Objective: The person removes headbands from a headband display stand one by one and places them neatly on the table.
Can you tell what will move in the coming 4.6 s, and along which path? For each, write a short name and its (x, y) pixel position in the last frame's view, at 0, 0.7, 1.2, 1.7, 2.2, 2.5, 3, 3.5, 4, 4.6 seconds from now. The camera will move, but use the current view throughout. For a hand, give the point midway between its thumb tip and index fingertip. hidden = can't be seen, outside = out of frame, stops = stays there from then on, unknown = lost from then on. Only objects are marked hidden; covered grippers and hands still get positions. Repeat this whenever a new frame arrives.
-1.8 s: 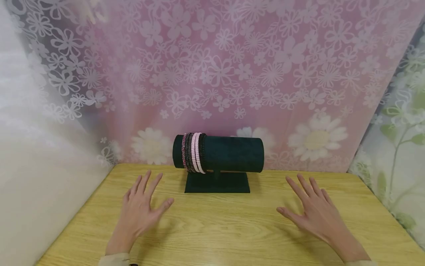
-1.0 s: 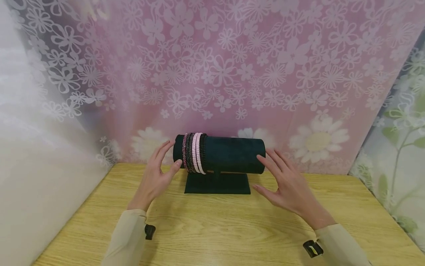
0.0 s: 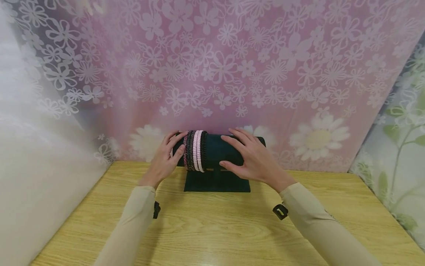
black toothed headband: (203, 150) (203, 150) (203, 148) (203, 149) (203, 149) (206, 149) (211, 150) (215, 149) (220, 150) (224, 150)
right hand: (227, 150) (207, 141) stops

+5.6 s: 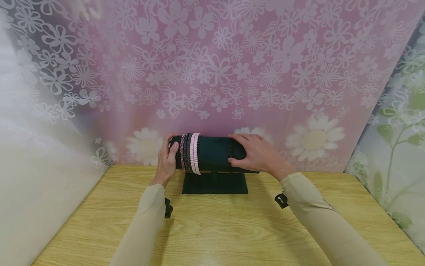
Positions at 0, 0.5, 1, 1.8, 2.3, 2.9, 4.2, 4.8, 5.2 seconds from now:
black toothed headband: (230, 152) (234, 153) (237, 153) (241, 154) (245, 153) (249, 154) (258, 155) (259, 155) (262, 154)
right hand: (233, 148) (237, 148) (240, 148) (244, 149) (247, 149) (252, 149) (258, 149) (263, 152) (268, 156)

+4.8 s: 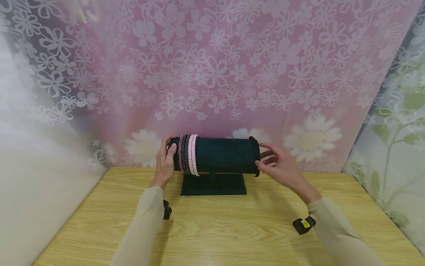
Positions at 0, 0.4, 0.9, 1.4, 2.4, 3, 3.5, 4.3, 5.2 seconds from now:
black toothed headband: (257, 155) (260, 155) (272, 157) (281, 162) (303, 174) (312, 179) (320, 183) (329, 185) (333, 186)
right hand: (260, 153) (266, 157) (278, 162) (288, 171) (309, 185) (317, 191) (325, 195) (335, 195) (338, 195)

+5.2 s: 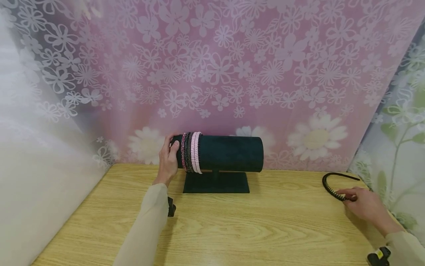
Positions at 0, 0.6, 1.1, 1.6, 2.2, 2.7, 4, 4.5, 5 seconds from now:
right hand: (344, 195) (346, 195) (344, 190) (333, 182) (314, 175) (294, 169) (260, 152) (250, 149) (240, 145)

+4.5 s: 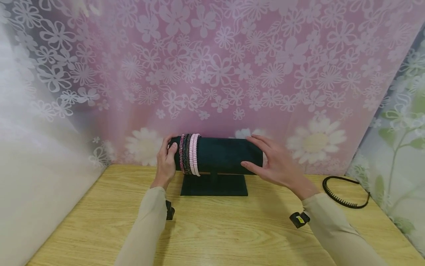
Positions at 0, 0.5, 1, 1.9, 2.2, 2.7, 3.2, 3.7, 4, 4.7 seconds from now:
right hand: (249, 151) (240, 147) (230, 144) (219, 143) (214, 144) (205, 143) (203, 142) (200, 144) stops

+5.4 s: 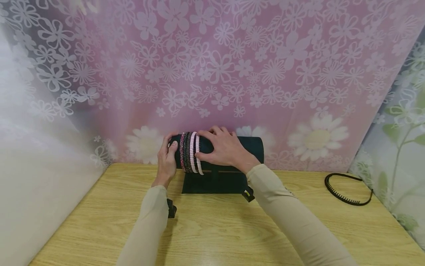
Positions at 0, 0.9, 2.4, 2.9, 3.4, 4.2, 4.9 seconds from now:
light pink headband: (197, 153) (202, 154) (218, 154) (225, 155) (232, 155) (240, 155) (248, 155)
right hand: (202, 143) (206, 144) (222, 144) (229, 145) (235, 146) (243, 147) (249, 147)

